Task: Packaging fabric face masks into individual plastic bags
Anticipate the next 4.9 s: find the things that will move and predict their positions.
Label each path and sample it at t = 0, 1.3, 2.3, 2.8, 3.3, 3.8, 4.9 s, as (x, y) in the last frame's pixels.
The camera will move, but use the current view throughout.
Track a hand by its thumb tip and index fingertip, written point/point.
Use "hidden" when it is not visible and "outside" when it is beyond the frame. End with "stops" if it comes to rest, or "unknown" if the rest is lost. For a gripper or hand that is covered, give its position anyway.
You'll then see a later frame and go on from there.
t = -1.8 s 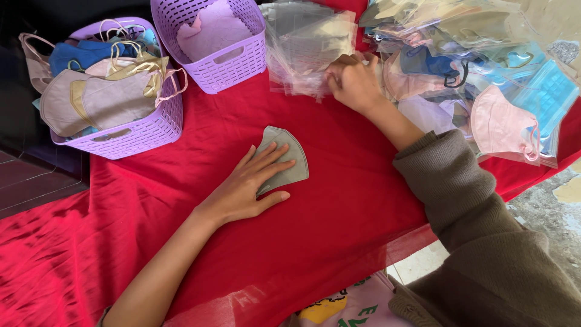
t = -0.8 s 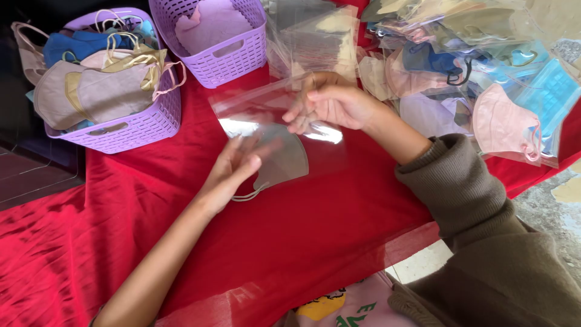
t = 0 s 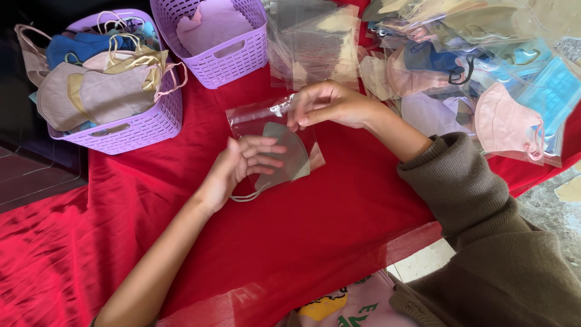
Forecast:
grey-green face mask: (282, 157) (273, 157) (319, 47) (308, 60) (285, 80) (298, 86) (303, 136)
clear plastic bag: (275, 142) (304, 224) (276, 162) (281, 162) (287, 169) (287, 171) (289, 183)
left hand: (238, 144)/(274, 142) (297, 200)/(306, 204) (264, 156)/(264, 146) (265, 162)/(273, 139) (269, 166)/(279, 142) (269, 169)/(281, 144) (272, 167)/(278, 149)
right hand: (300, 125)/(295, 120) (278, 139)/(278, 123) (351, 42)/(371, 23) (340, 54)/(337, 38) (318, 81)/(314, 60) (314, 76)/(321, 63) (312, 114)/(304, 113)

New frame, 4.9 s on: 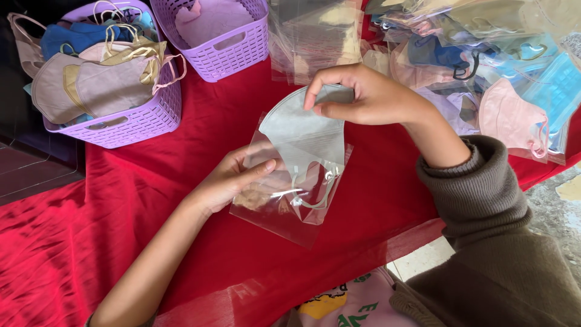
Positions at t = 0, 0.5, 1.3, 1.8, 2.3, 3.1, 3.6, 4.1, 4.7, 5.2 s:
grey-green face mask: (306, 132) (307, 146) (291, 176) (284, 174) (281, 178) (279, 185) (260, 161) (268, 148) stops
clear plastic bag: (290, 180) (291, 182) (288, 194) (287, 185) (286, 185) (286, 177) (263, 149) (269, 140) stops
left hand: (274, 163)/(280, 144) (278, 168)/(284, 144) (279, 171)/(287, 163) (277, 164)/(281, 156) (278, 160)/(281, 153) (275, 153)/(280, 139) (244, 126)/(251, 128) (250, 136)/(236, 104) (278, 161)/(256, 128) (278, 156)/(255, 126)
right hand: (316, 109)/(307, 108) (315, 126)/(309, 129) (287, 140)/(278, 134) (283, 133)/(281, 123) (278, 136)/(277, 128) (270, 143)/(271, 131) (278, 108)/(290, 78) (281, 103)/(283, 67) (272, 152)/(263, 120) (282, 124)/(281, 96)

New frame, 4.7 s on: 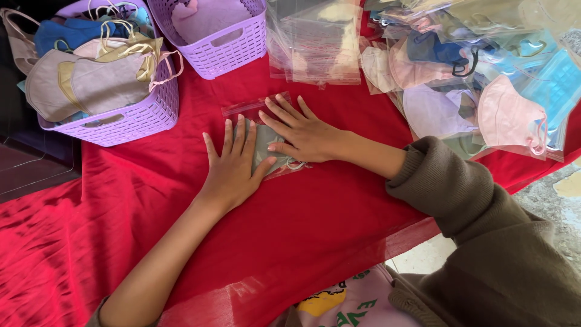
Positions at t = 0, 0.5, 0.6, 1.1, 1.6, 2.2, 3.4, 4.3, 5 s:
grey-green face mask: (263, 148) (263, 148) (263, 148) (296, 82) hidden hidden hidden hidden hidden
clear plastic bag: (267, 138) (267, 138) (268, 134) (304, 65) hidden hidden hidden hidden hidden
pale lilac face mask: (108, 84) (108, 84) (108, 84) (108, 84) (108, 84) (108, 84) (108, 85) (106, 38) (285, 150)
left hand: (276, 158)/(254, 126) (276, 154)/(253, 123) (275, 152)/(251, 122) (268, 149)/(241, 112) (270, 151)/(248, 116) (201, 111)/(172, 81) (102, 84)/(102, 129) (147, 95)/(162, 99) (286, 169)/(287, 133)
right hand: (270, 150)/(261, 117) (280, 122)/(279, 93) (286, 125)/(282, 97) (333, 60)/(326, 53) outside (345, 92)/(343, 97) (323, 111)/(341, 113) (324, 111)/(338, 112) (332, 81)/(332, 74)

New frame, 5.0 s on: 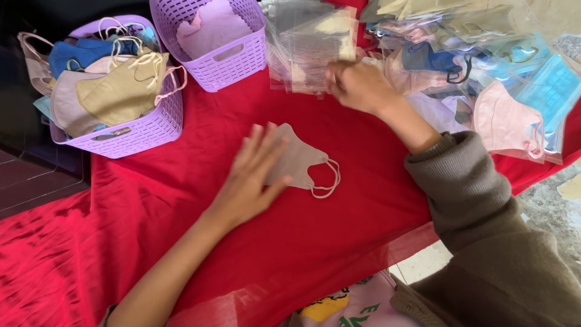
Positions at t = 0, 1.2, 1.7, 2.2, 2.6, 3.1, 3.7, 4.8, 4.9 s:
pale lilac face mask: (292, 158) (292, 158) (292, 158) (292, 158) (292, 158) (292, 158) (292, 158) (279, 151) (280, 134)
clear plastic bag: hidden (318, 58) (314, 52) (312, 54) (279, 86) (291, 219) (301, 185) (290, 191) (291, 191)
left hand: (286, 176)/(286, 141) (303, 193)/(296, 156) (303, 192)/(296, 155) (302, 192)/(297, 156) (254, 148)/(252, 127) (261, 165)/(303, 169) (283, 183)/(274, 131) (286, 169)/(294, 178) (285, 169)/(294, 177)
right hand: (330, 89)/(329, 82) (329, 99)/(327, 83) (338, 66)/(344, 66) (342, 46)/(347, 50) (318, 77)/(308, 87) (301, 170)/(283, 183) (293, 147)/(270, 117) (290, 145)/(291, 138) (293, 133)/(293, 125)

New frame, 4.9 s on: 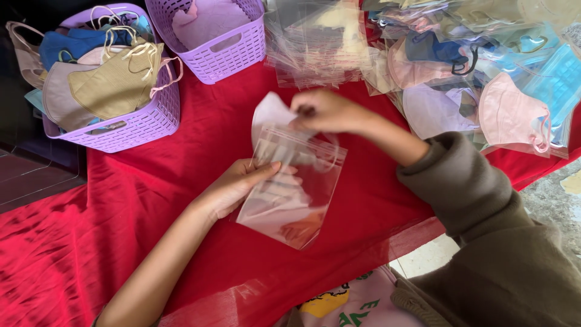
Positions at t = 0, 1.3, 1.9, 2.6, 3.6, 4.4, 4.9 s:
pale lilac face mask: (281, 127) (281, 77) (283, 94) (286, 99) (292, 145) (287, 170) (283, 181)
clear plastic bag: (292, 186) (289, 166) (287, 164) (288, 173) (288, 180) (288, 187) (288, 189)
left hand: (286, 164)/(295, 172) (274, 163)/(287, 153) (269, 150)/(285, 147) (276, 151)/(286, 152) (271, 156)/(280, 163) (272, 161)/(276, 169) (274, 161)/(276, 170)
right hand: (294, 127)/(294, 119) (298, 89)/(302, 48) (290, 106)/(284, 91) (306, 110)/(298, 94) (304, 118)/(298, 116) (288, 130)/(282, 128) (285, 141)/(278, 134)

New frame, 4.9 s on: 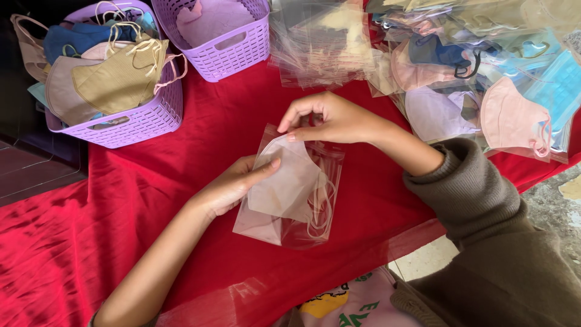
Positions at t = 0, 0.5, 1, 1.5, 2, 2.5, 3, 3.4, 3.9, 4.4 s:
pale lilac face mask: (284, 180) (283, 191) (283, 191) (284, 201) (278, 197) (274, 190) (272, 181) (270, 174) (269, 152) (269, 152)
clear plastic bag: (289, 188) (294, 192) (293, 191) (294, 196) (290, 188) (285, 178) (282, 171) (275, 163) (271, 143) (271, 143)
left hand: (275, 160)/(277, 169) (273, 160)/(276, 168) (274, 166)/(280, 164) (281, 172)/(286, 169) (279, 164)/(285, 155) (272, 151)/(280, 125) (258, 140)/(260, 117) (252, 132)/(250, 113) (280, 159)/(257, 126) (275, 153)/(246, 123)
right hand: (288, 139)/(281, 132) (281, 153)/(278, 149) (282, 147)/(274, 145) (280, 156)/(274, 155) (279, 147)/(269, 143) (294, 190)/(264, 146) (291, 178)/(255, 128) (285, 157)/(257, 113) (273, 155)/(263, 119) (283, 121)/(283, 101)

